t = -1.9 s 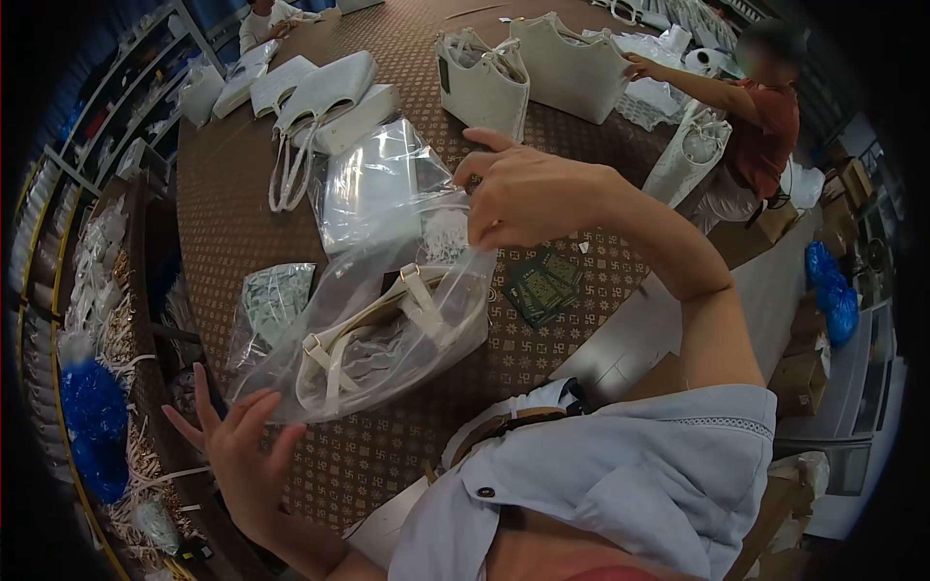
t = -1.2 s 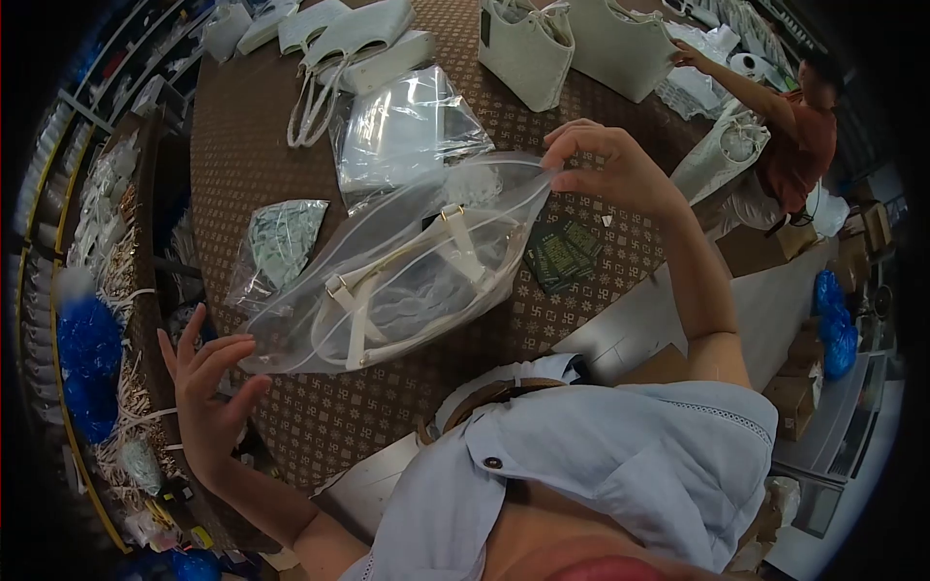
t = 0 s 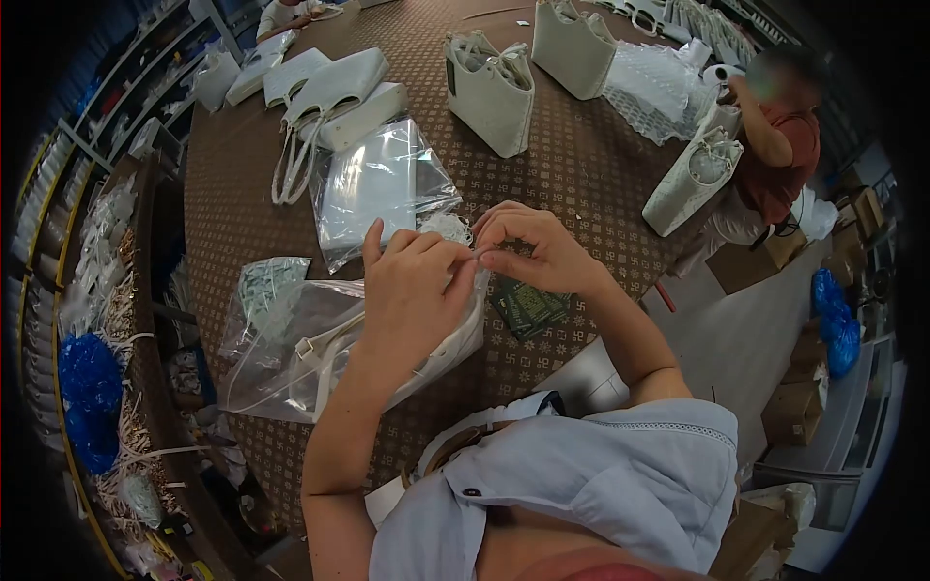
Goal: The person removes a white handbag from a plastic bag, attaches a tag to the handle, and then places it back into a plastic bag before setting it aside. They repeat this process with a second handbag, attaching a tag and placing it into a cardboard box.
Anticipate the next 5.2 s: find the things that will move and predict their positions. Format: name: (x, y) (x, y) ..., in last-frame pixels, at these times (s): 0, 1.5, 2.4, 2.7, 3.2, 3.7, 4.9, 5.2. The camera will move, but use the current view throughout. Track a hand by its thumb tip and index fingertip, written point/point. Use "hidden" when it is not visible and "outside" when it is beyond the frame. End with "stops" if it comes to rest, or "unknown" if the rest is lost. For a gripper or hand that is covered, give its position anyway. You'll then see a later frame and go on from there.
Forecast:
white handbag with dark tag: (389, 349) (382, 349) (400, 358) (400, 358) (385, 366) (373, 390) (343, 414) (345, 419)
clear plastic zip bag: (349, 346) (362, 345) (393, 347) (393, 347) (377, 358) (353, 377) (320, 410) (324, 423)
left hand: (466, 264)/(461, 260) (361, 318)/(352, 325) (87, 285)/(52, 264) unknown
right hand: (485, 263)/(487, 251) (410, 324)/(418, 311) (421, 292)/(423, 285) (431, 274)/(428, 272) (374, 296)/(367, 303) (335, 359)/(318, 314) (381, 421)/(382, 413) (384, 474)/(382, 467)

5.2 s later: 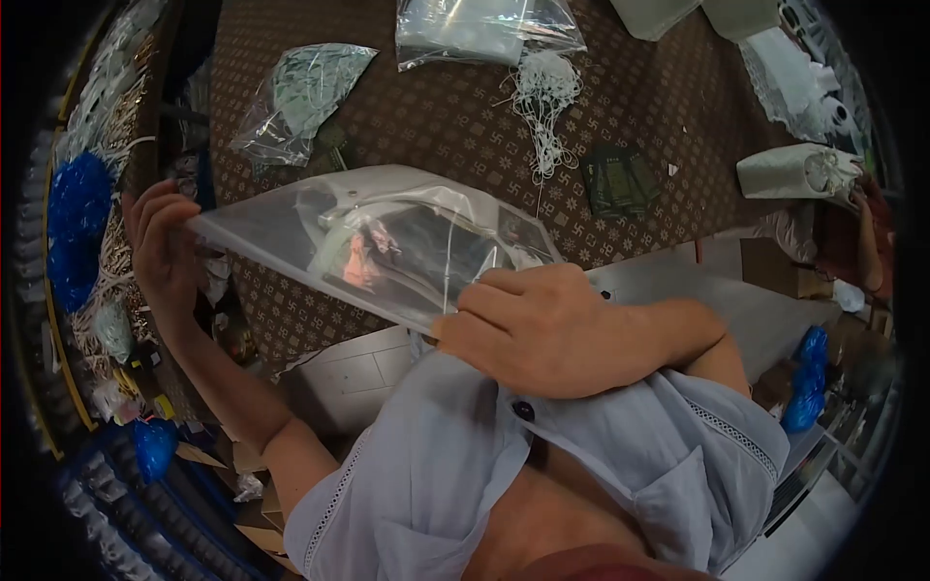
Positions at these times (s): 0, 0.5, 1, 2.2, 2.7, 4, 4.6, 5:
white handbag with dark tag: (424, 247) (432, 261) (428, 207) (674, 19) (658, 10) stops
clear plastic zip bag: (392, 247) (419, 280) (404, 200) outside (661, 1) stops
white handbag: (741, 15) (741, 15) (741, 15) (741, 15) (747, 6) (397, 235) (425, 213) (444, 241)
left hand: (198, 214)/(196, 210) (348, 381)/(331, 326) (354, 196)/(361, 177) outside (651, 28)/outside (253, 287)/(267, 247) (262, 292)/(261, 266) (283, 315)/(275, 286)
right hand: (475, 345)/(478, 334) (434, 380)/(449, 365) (544, 323)/(511, 187) (760, 15)/(769, 15) (757, 16)/(751, 15) (554, 181)/(584, 198) (621, 177)/(615, 147) (584, 141)/(549, 161)

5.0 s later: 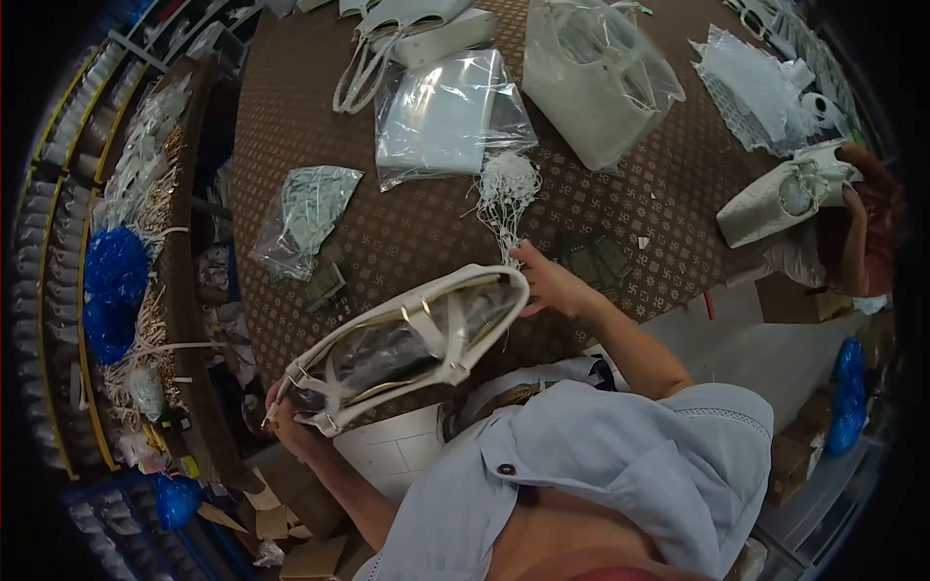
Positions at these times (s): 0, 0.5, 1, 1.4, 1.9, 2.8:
white handbag: (404, 349) (416, 345) (411, 368) (408, 316) (435, 310) hidden
left hand: (284, 400)/(279, 379) (311, 441)/(307, 425) (321, 440)/(309, 422) (358, 404)/(335, 388) (422, 310)/(418, 287) (770, 399)/(775, 389)
right hand: (527, 244)/(506, 264) (454, 215)/(455, 215) (470, 278)/(473, 270) (473, 267)/(470, 229) (629, 367)/(627, 361) (698, 437)/(705, 439)

